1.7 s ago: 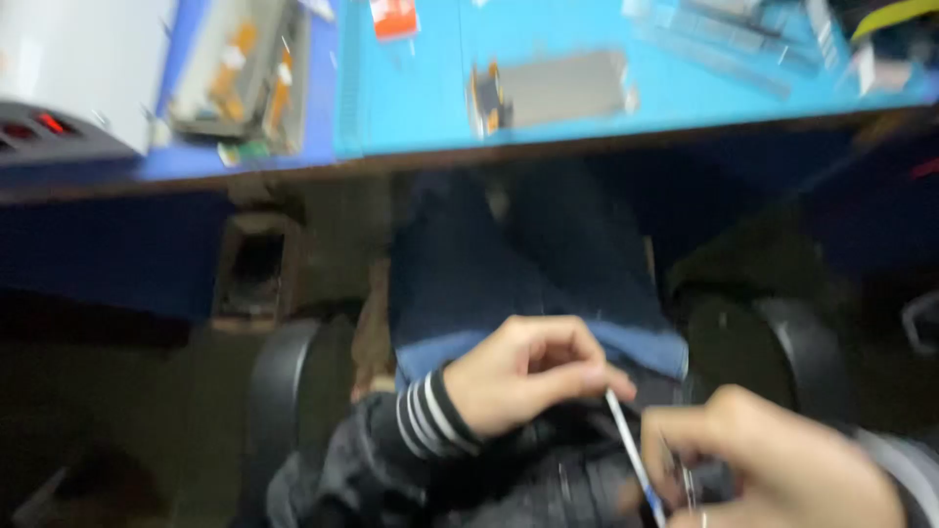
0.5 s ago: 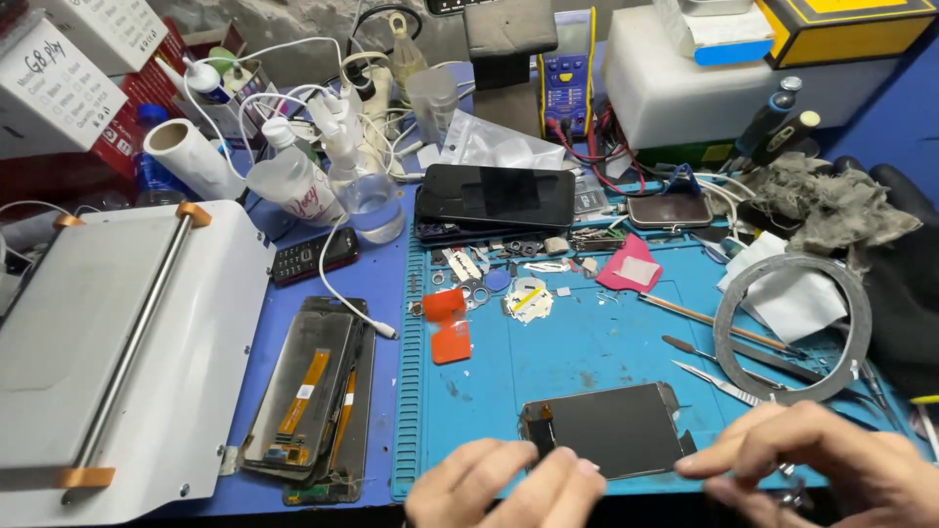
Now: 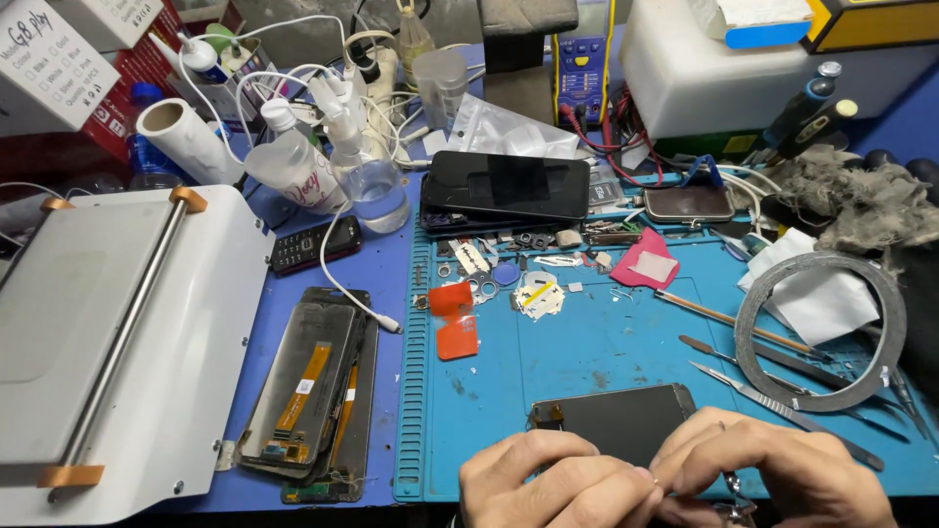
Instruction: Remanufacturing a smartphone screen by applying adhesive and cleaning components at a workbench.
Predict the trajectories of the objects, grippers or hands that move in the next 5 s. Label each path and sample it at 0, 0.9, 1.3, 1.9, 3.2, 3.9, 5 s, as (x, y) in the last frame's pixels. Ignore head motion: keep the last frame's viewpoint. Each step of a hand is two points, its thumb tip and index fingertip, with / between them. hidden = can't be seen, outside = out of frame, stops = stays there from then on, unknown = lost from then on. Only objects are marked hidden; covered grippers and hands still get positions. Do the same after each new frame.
black phone screen with flex cable: (616, 422) (616, 422) (616, 422) (616, 422) (573, 498) (551, 499) (569, 497)
small metal scissors: (737, 502) (753, 495) (799, 498) (727, 455) (663, 523) (629, 515) outside
left hand: (657, 479)/(647, 478) (651, 491)/(636, 488) (495, 432)/(489, 425) (537, 445)/(546, 422) (471, 438)/(468, 483) (471, 438)/(467, 483) (463, 435)/(468, 477)
right hand: (654, 506)/(673, 494) (677, 505)/(717, 493) (721, 465)/(758, 451) (671, 476)/(711, 458) (600, 479)/(634, 498) (569, 484)/(624, 492) (634, 518)/(614, 508)

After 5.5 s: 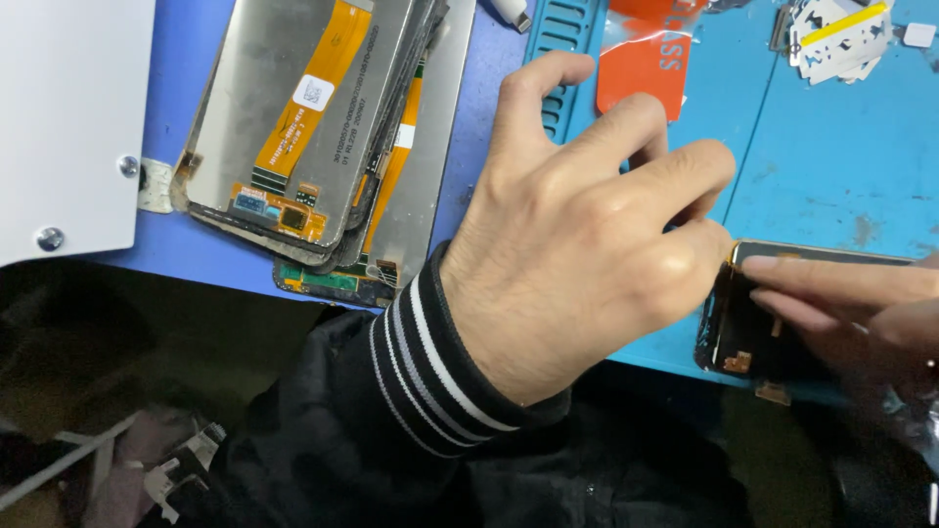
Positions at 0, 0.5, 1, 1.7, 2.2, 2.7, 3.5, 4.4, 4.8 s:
black phone screen with flex cable: (814, 320) (811, 313) outside outside outside outside stops
small metal scissors: (898, 411) (891, 372) outside outside outside outside outside outside outside
left hand: (667, 181)/(649, 260) (673, 172)/(649, 251) (769, 255)/(743, 249) outside outside outside unknown
right hand: (789, 253)/(757, 236) (759, 312)/(832, 364) outside outside outside outside outside outside outside

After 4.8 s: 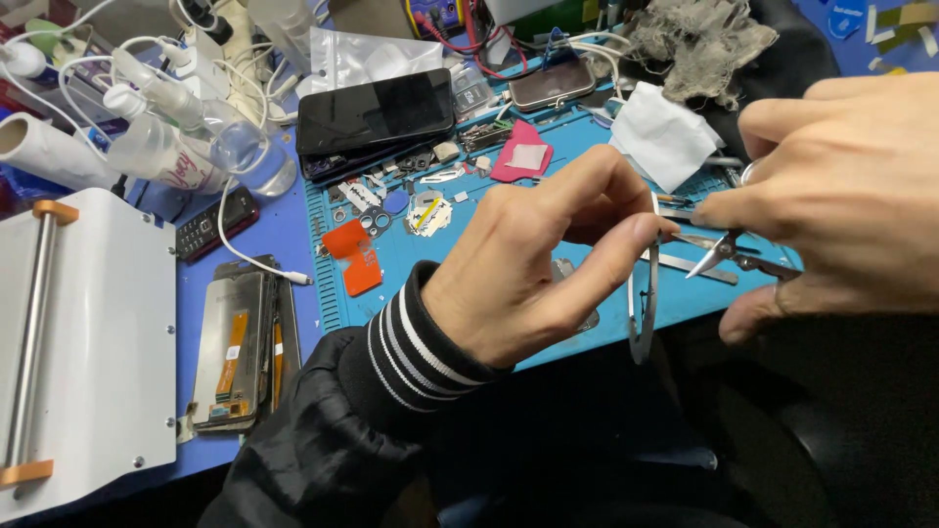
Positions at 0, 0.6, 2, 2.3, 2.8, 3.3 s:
thin roll of adhesive tape: (644, 282) (659, 302) (706, 364) hidden hidden hidden
small metal scissors: (734, 255) (726, 266) (871, 426) hidden hidden hidden
narrow strip of adhesive tape: hidden hidden (630, 325) (450, 322) (429, 337) (455, 340)
left hand: (649, 226)/(641, 230) (675, 252)/(659, 250) (573, 311)/(601, 324) (415, 331)/(438, 326) (406, 346)/(412, 352) (439, 355)/(439, 351)
right hand: (730, 337)/(743, 233) (755, 322)/(778, 241) (800, 454)/(745, 458) unknown

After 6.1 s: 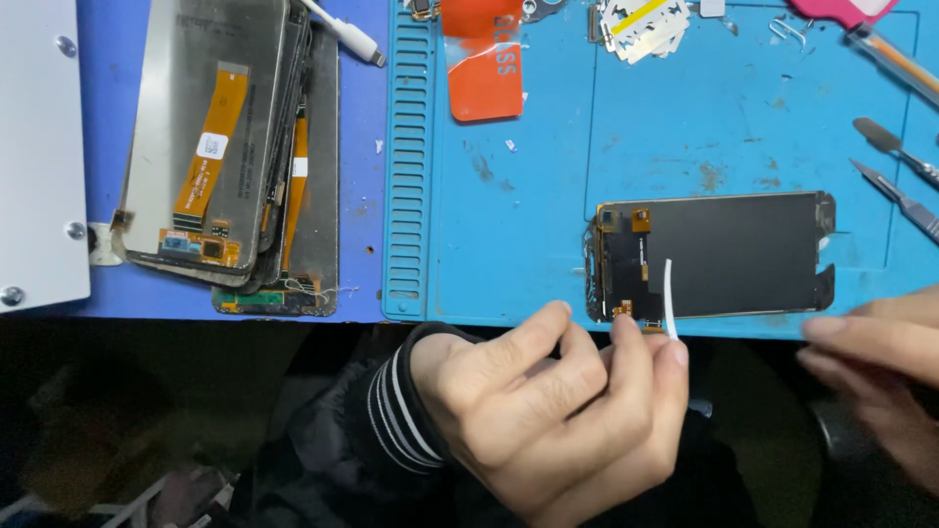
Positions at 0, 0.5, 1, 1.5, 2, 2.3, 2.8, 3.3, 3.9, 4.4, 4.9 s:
black phone screen with flex cable: (712, 257) (712, 257) (712, 257) (712, 257) (750, 250) (745, 252) (797, 249) (778, 333) (748, 315) (731, 302) (726, 296)
narrow strip of adhesive tape: (668, 299) (686, 323) (689, 332) hidden hidden hidden hidden hidden (845, 254) (766, 213) (722, 185)
left hand: (669, 398)/(670, 355) (666, 401)/(675, 375) (671, 398)/(677, 381) (700, 421)/(702, 361) (766, 328)/(847, 182) (892, 234)/(911, 207) outside (766, 404)/(773, 383) (728, 179)/(749, 173) (709, 165)/(738, 125) (684, 139)/(720, 139)
right hand: (817, 362)/(812, 318) (749, 318)/(720, 280) (749, 326)/(718, 258) unknown

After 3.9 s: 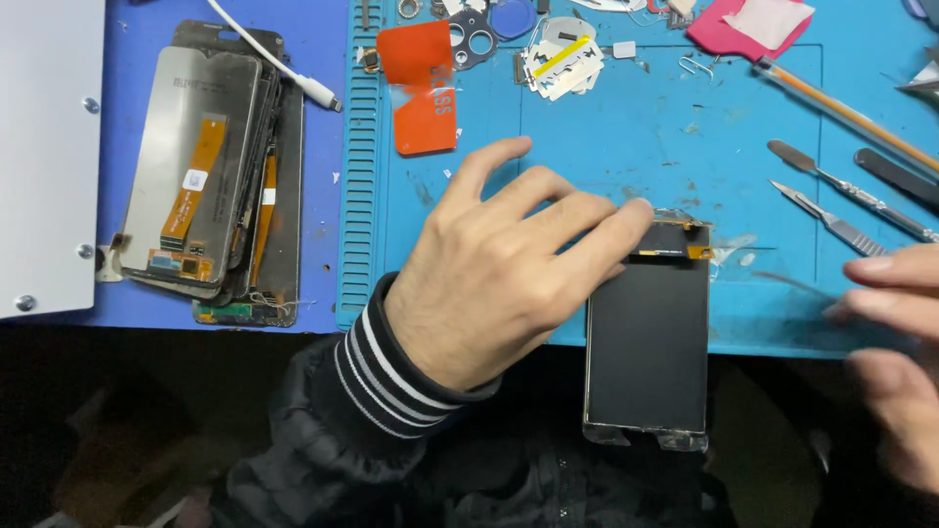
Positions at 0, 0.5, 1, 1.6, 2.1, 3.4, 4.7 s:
black phone screen with flex cable: (647, 331) (640, 320) (629, 314) (637, 318) (633, 317) (630, 314) (637, 316)
narrow strip of adhesive tape: (792, 283) (707, 244) (664, 219) (649, 208) (642, 202) (650, 198) (650, 206)
left hand: (621, 214)/(635, 209) (618, 202)/(632, 169) (591, 180)/(618, 181) (586, 177)/(617, 74) (588, 181)/(621, 154) (589, 195)/(626, 147) (603, 205)/(631, 150)
right hand: (880, 357)/(854, 292) (800, 297)/(754, 249) (749, 274)/(711, 227) (724, 263)/(691, 217) (714, 255)/(684, 206) (705, 252)/(688, 193) (635, 230)/(698, 88)

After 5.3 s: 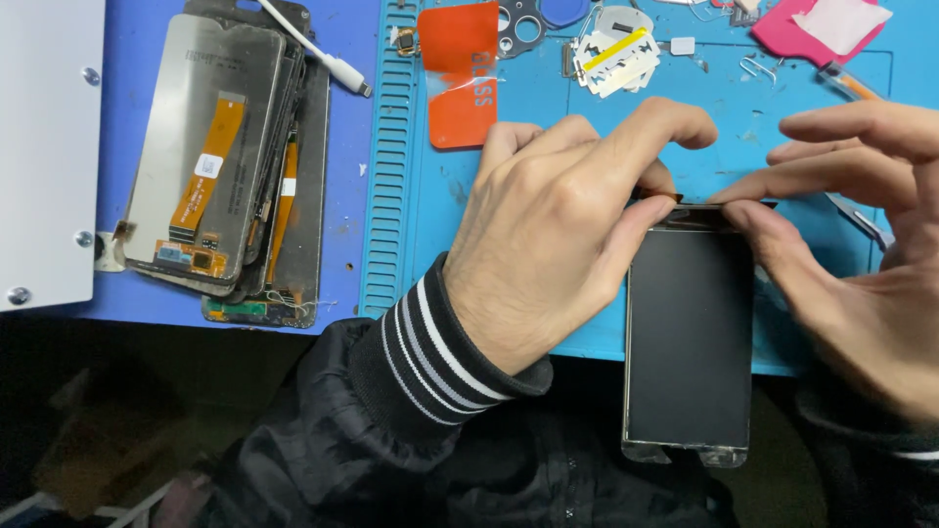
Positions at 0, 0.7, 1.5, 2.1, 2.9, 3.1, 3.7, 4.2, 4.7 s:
left hand: (644, 201)/(698, 150) (648, 205)/(708, 145) (637, 196)/(717, 136) (733, 153)/(710, 198) (743, 185)/(713, 223) (738, 199)/(714, 227) (742, 161)/(709, 215) (742, 157)/(695, 219) (749, 184)/(710, 234)
right hand: (736, 202)/(802, 125) (735, 201)/(761, 153) (809, 189)/(831, 133) (755, 195)/(779, 151) (754, 196)/(786, 153) stops

